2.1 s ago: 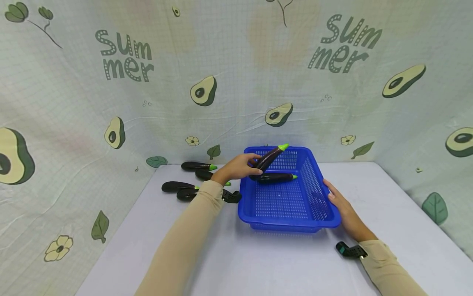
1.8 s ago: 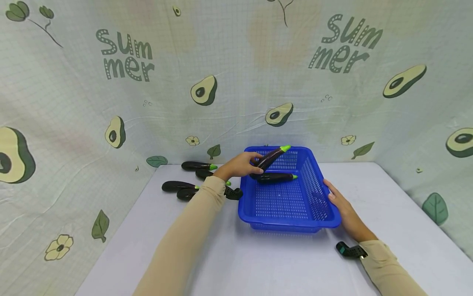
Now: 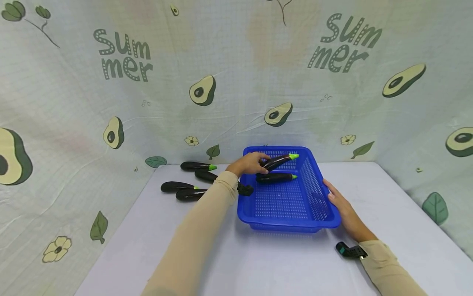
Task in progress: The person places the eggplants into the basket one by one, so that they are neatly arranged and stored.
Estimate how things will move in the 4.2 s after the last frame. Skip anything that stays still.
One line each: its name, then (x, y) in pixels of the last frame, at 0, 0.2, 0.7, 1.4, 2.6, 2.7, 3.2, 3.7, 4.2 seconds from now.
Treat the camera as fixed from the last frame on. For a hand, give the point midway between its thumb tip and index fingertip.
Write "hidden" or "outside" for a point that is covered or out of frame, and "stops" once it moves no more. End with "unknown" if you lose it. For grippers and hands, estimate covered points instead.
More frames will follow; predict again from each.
dark purple eggplant with green stem: (277, 162) (278, 164) (279, 170) (280, 173) (303, 206) stops
left hand: (272, 167) (273, 168) (274, 173) (273, 175) (263, 161) (261, 162) (252, 165) (241, 169) (231, 177)

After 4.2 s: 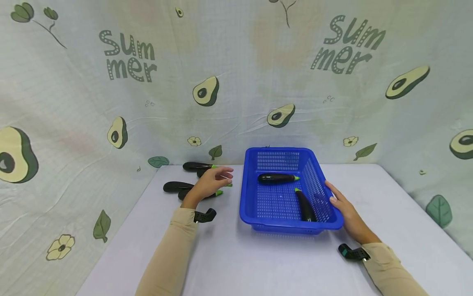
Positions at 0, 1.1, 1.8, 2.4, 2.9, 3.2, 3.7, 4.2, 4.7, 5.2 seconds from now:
dark purple eggplant with green stem: (195, 194) (195, 194) (195, 194) (195, 194) (206, 194) (206, 194) (207, 194) (208, 191) (210, 186) (213, 184)
left hand: (233, 178) (204, 183) (194, 188) (195, 193) (196, 196) (196, 196) (197, 197) (199, 194) (201, 191) (203, 190)

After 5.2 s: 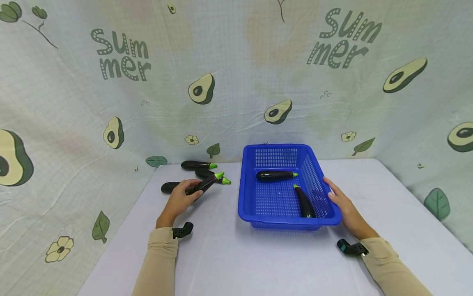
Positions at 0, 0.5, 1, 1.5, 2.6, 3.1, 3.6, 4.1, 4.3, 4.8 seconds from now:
dark purple eggplant with green stem: (204, 184) (205, 184) (206, 183) (209, 181) (209, 176) (212, 174) (217, 173) (223, 171) (229, 169) (242, 158)
left hand: (201, 189) (202, 187) (204, 185) (207, 185) (206, 179) (210, 178) (215, 177) (221, 175) (226, 173) (240, 163)

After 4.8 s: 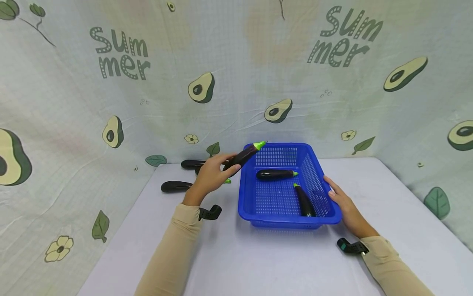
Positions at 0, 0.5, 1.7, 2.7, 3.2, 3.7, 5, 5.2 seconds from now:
dark purple eggplant with green stem: (242, 157) (260, 156) (280, 163) (282, 174) (281, 172) stops
left hand: (240, 162) (257, 160) (277, 165) (278, 175) (278, 174) (279, 172) (307, 195) (309, 197)

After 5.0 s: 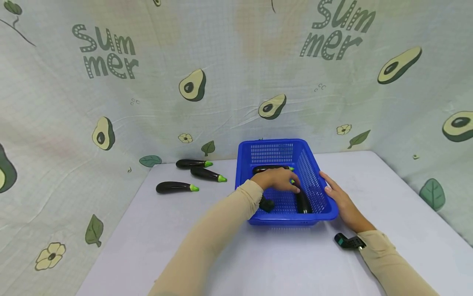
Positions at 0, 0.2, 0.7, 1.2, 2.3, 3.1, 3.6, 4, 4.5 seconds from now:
dark purple eggplant with green stem: (302, 200) (302, 200) (302, 200) (303, 199) (292, 192) (281, 182) (275, 182) (272, 180) (271, 179)
left hand: (303, 192) (305, 194) (309, 196) (312, 199) (304, 195) (286, 184) (278, 182) (274, 180) (272, 179)

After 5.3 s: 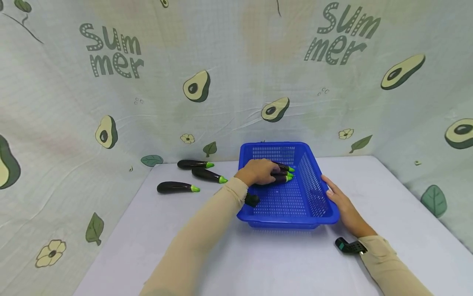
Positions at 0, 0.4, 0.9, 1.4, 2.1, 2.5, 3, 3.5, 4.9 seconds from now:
left hand: (279, 178) (277, 172) (270, 173) (255, 172) (231, 172) (222, 172) (202, 175) (185, 177) (174, 185)

